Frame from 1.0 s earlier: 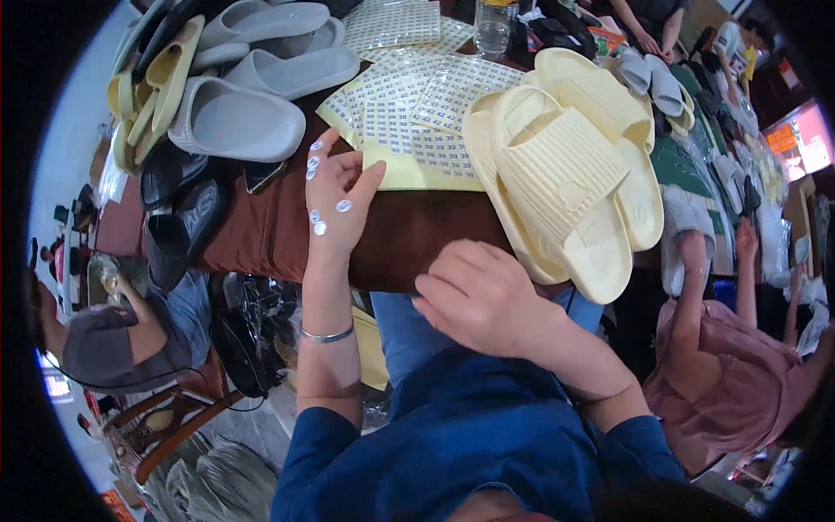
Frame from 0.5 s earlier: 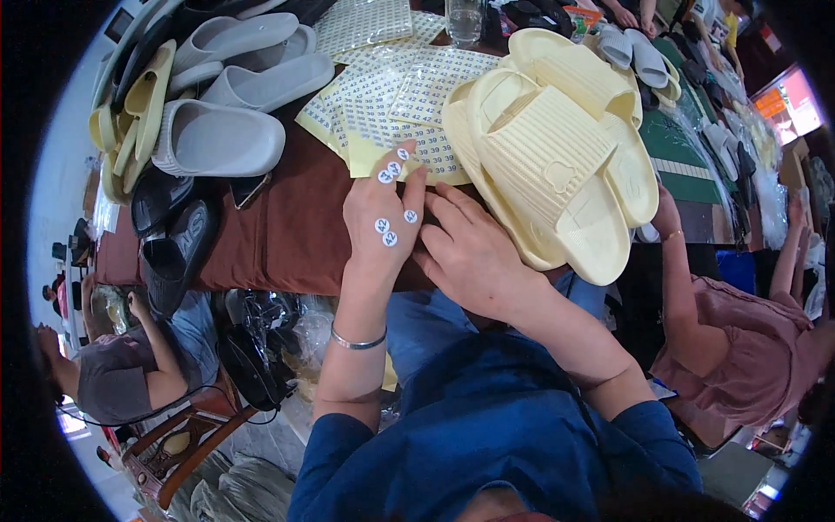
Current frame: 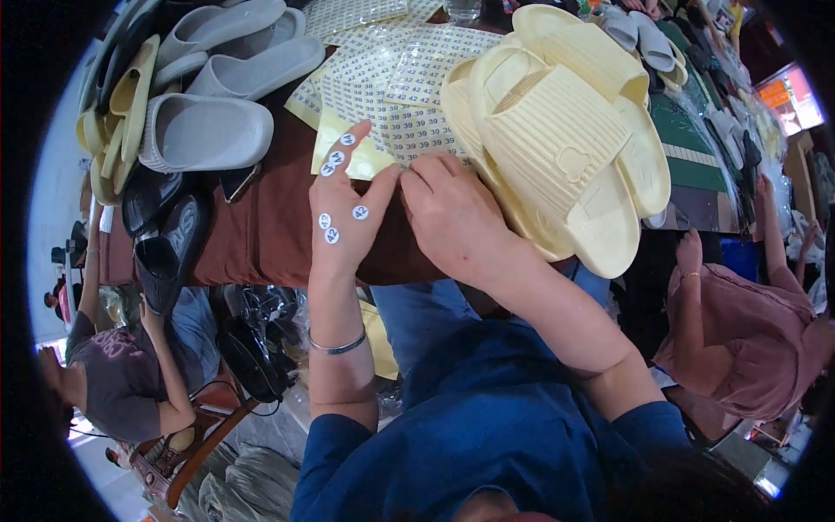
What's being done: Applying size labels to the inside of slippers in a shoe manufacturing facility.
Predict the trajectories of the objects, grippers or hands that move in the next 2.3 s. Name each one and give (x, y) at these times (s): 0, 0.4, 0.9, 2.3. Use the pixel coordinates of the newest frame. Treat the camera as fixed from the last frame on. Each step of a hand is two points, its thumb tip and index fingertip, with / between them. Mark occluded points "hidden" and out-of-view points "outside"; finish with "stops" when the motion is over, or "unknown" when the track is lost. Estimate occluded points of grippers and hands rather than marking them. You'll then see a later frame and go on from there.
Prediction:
yellow sheet of size 39 stickers: (381, 130) (377, 130) (374, 127) (391, 149)
left hand: (389, 168)/(368, 127) (385, 176)/(359, 127) (384, 176)/(357, 124) (400, 209)/(381, 153)
right hand: (416, 200)/(412, 187) (411, 196)/(408, 181) (410, 182)/(411, 178) (497, 239)/(497, 214)

